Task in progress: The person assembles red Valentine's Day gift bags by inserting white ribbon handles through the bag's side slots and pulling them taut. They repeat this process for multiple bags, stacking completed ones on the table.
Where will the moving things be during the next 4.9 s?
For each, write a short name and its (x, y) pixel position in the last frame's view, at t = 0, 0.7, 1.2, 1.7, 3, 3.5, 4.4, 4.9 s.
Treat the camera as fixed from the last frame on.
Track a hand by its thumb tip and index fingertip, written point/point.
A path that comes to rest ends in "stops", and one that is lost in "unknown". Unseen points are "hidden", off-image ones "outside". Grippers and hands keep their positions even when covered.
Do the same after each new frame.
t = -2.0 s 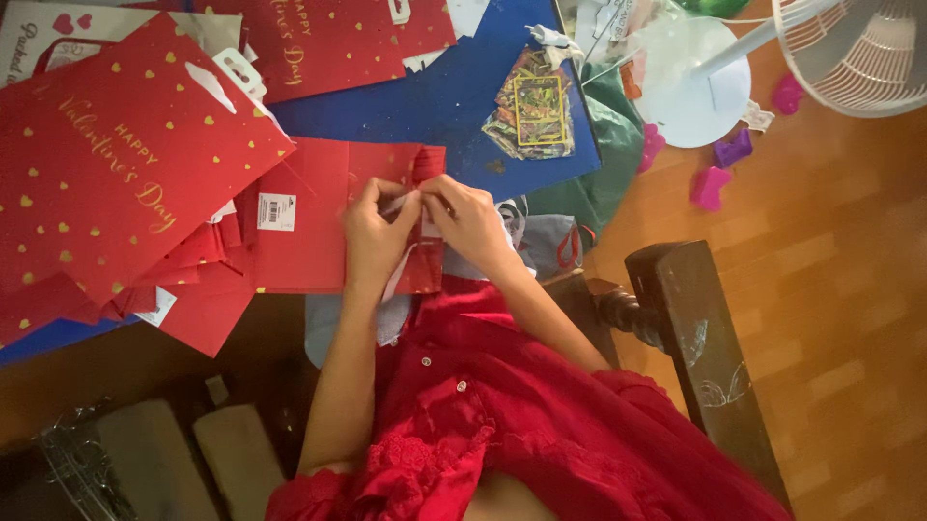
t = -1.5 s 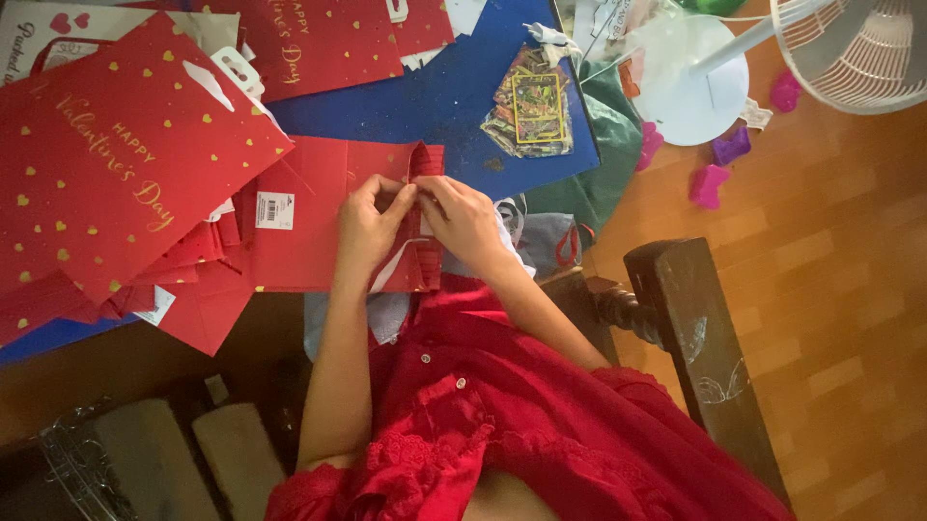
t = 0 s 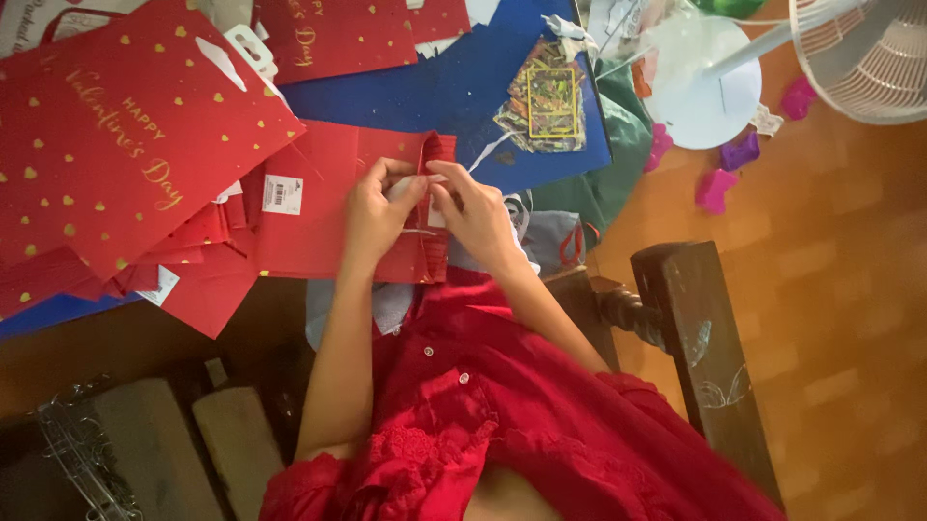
red Valentine's gift bag: (348, 203) (352, 201) (349, 203) (351, 223) (387, 201) stops
white ribbon handle: (442, 177) (452, 169) (427, 195) (395, 195) (471, 168) stops
left hand: (421, 178)/(414, 173) (415, 178)/(410, 180) (405, 178)/(399, 200) (365, 226)/(356, 252) (607, 266)/(609, 257) (589, 206)/(593, 203) (587, 220)/(590, 214) (568, 225)/(572, 217)
right hand: (438, 187)/(435, 164) (466, 168)/(459, 158) (437, 204)/(421, 204) (407, 263)/(391, 245) (592, 165)/(596, 151) (546, 117)/(556, 121) (605, 140)/(602, 138) (512, 121)/(519, 112)

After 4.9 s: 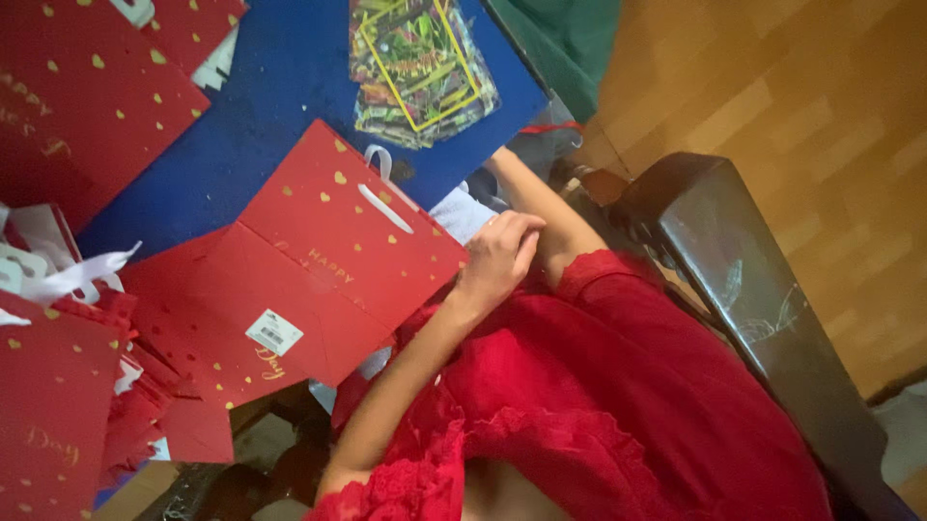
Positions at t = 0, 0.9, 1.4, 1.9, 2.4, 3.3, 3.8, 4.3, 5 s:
red Valentine's gift bag: (322, 258) (322, 258) (322, 258) (322, 258) (341, 247) (268, 302) (259, 287) (290, 271) (291, 273)
white ribbon handle: (384, 197) (384, 197) (384, 197) (384, 197) (384, 197) (299, 324) (357, 307) (313, 429) (313, 429)
bunch of red and white ribbons: (556, 115) (552, 193) (557, 252) (201, 231) (141, 254) stops
left hand: (540, 229)/(542, 216) (539, 204)/(533, 170) (535, 261)/(541, 243) (104, 235)/(30, 212) (460, 327)/(351, 273) (242, 458)/(228, 426) (305, 425)/(270, 425) (367, 316)/(301, 305) (309, 356)/(300, 347)
right hand: (415, 99)/(419, 74) (550, 210)/(546, 205) (581, 354)/(572, 321) (317, 260)/(275, 243) (354, 184)/(327, 173) (314, 353)/(266, 358) (356, 306)/(363, 299) (315, 185)/(303, 145) (145, 201)/(153, 156)

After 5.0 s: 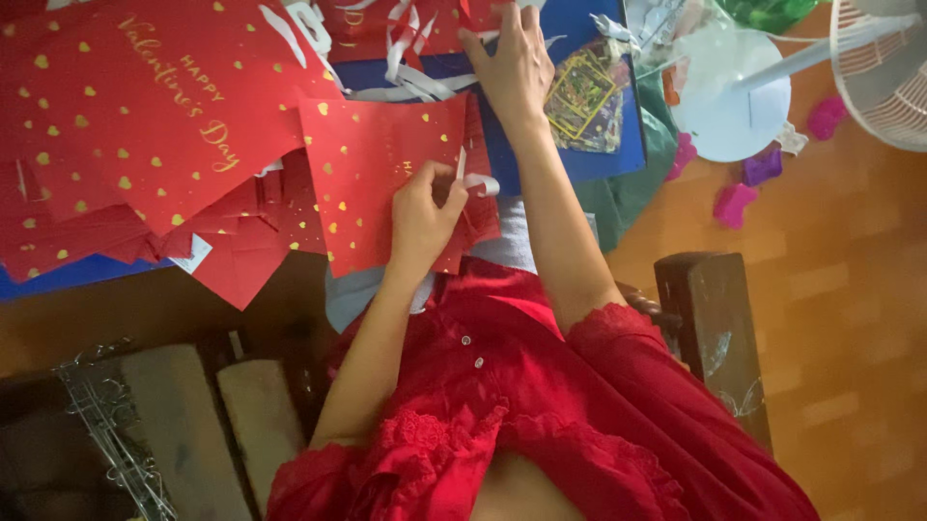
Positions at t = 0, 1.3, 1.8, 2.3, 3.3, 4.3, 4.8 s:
red ribbon: (475, 26) (482, 175) (445, 177) (456, 192) (462, 214) stops
left hand: (461, 181)/(450, 178) (445, 181)/(440, 185) (446, 183)/(442, 181) (450, 178)/(447, 182) (455, 201)/(440, 206) (455, 201)/(445, 204) (449, 213)/(451, 205)
right hand: (466, 26)/(493, 10) (461, 179)/(448, 159) (461, 184)/(441, 163) (468, 175)/(454, 167) (468, 201)/(464, 189) (466, 207)/(470, 198) (465, 204)/(472, 199)

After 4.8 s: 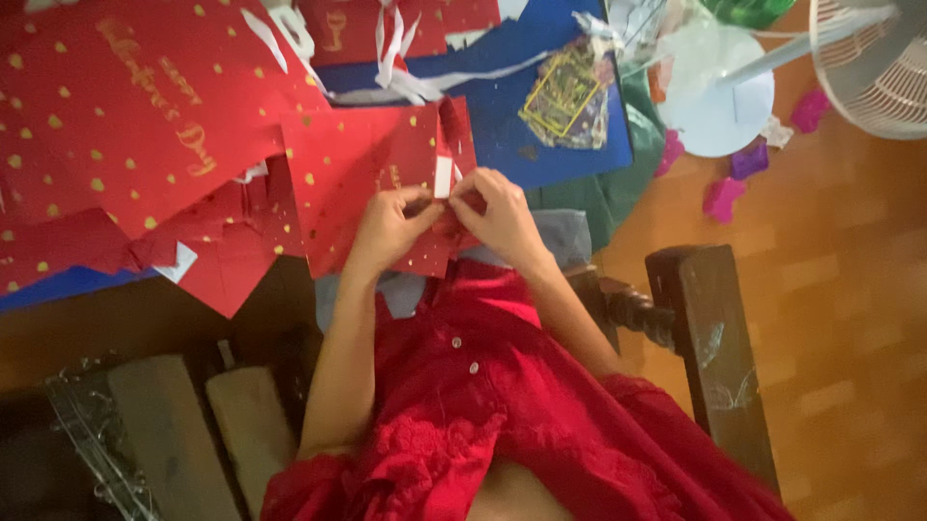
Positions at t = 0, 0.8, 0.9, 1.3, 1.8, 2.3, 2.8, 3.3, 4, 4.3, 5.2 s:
red ribbon: (449, 214) (458, 216) (459, 215) (455, 212) (449, 195) (427, 184) (445, 197) (438, 193) (440, 189) (414, 171) (406, 189)
left hand: (439, 209)/(441, 201) (444, 201)/(443, 206) (443, 199)/(444, 200) (440, 200)/(439, 199) (433, 171)/(425, 172) (409, 167)/(415, 176) (436, 198)/(436, 188) (426, 190)/(431, 184) (441, 188)/(438, 183) (427, 171)/(422, 167) (393, 184)/(392, 176)

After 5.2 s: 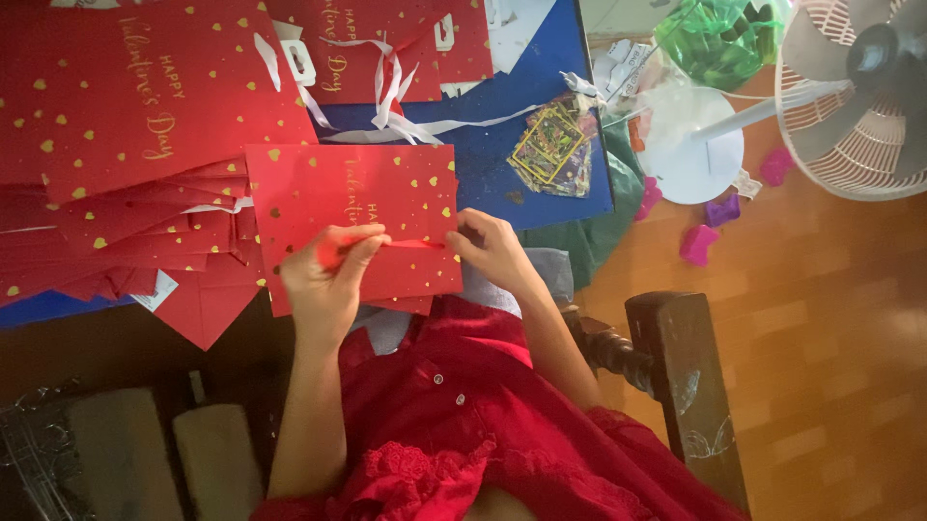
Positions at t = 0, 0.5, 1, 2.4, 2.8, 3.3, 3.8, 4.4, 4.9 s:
red Valentine's gift bag: (356, 226) (356, 231) (354, 227) (362, 237) (362, 240) stops
red ribbon: (391, 243) (378, 243) (357, 221) (460, 246) (458, 249) (448, 251) (445, 255) (437, 260) (417, 256)
left hand: (378, 238)/(378, 231) (313, 236)/(304, 223) (270, 254)/(254, 243) (424, 200)/(420, 179) (424, 199)/(404, 189) (431, 201)/(411, 195) (444, 204)/(415, 199) (431, 208)/(413, 204) (430, 207)/(414, 207)
right hand: (450, 236)/(452, 235) (453, 238)/(458, 238) (452, 234)/(460, 235) (447, 191)/(446, 182) (447, 196)/(441, 185) (452, 203)/(442, 191) (448, 206)/(440, 192) (442, 202)/(439, 187) (445, 196)/(444, 176)

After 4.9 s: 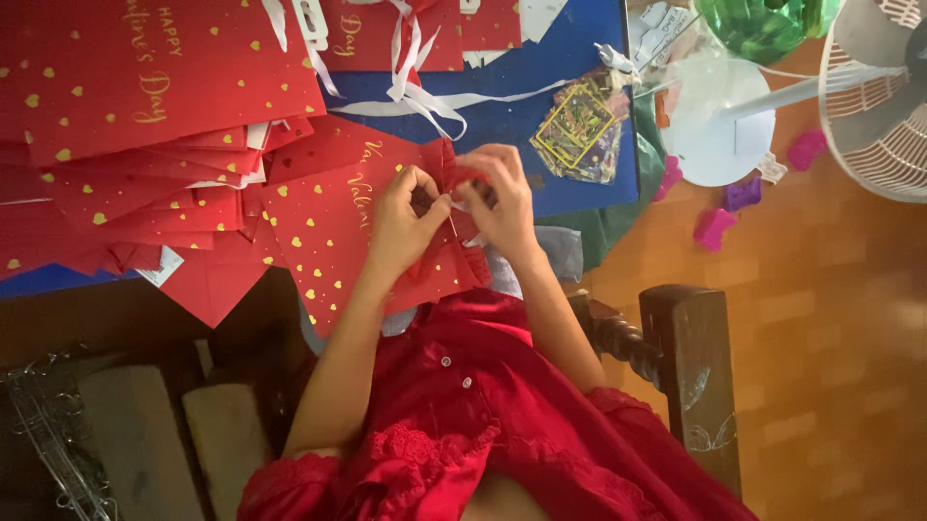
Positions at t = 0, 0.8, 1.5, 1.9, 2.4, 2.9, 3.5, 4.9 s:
red Valentine's gift bag: (369, 234) (369, 236) (365, 238) (364, 237) (366, 236) (363, 239) (360, 247) (351, 112)
red ribbon: (432, 249) (436, 248) (456, 188) (443, 192) (461, 190) (483, 178) (424, 208) hidden
left hand: (447, 198)/(431, 197) (448, 201)/(434, 200) (438, 206)/(424, 205) (436, 203)/(421, 203) (440, 203)/(425, 203) (438, 203)/(425, 202) (430, 221)/(416, 193) (433, 305)/(429, 298)
right hand: (463, 187)/(463, 166) (458, 198)/(455, 187) (472, 189)/(465, 179) (445, 206)/(442, 177) (473, 183)/(473, 182) (528, 156)/(522, 161) (446, 223)/(433, 203) (450, 153)/(460, 107)

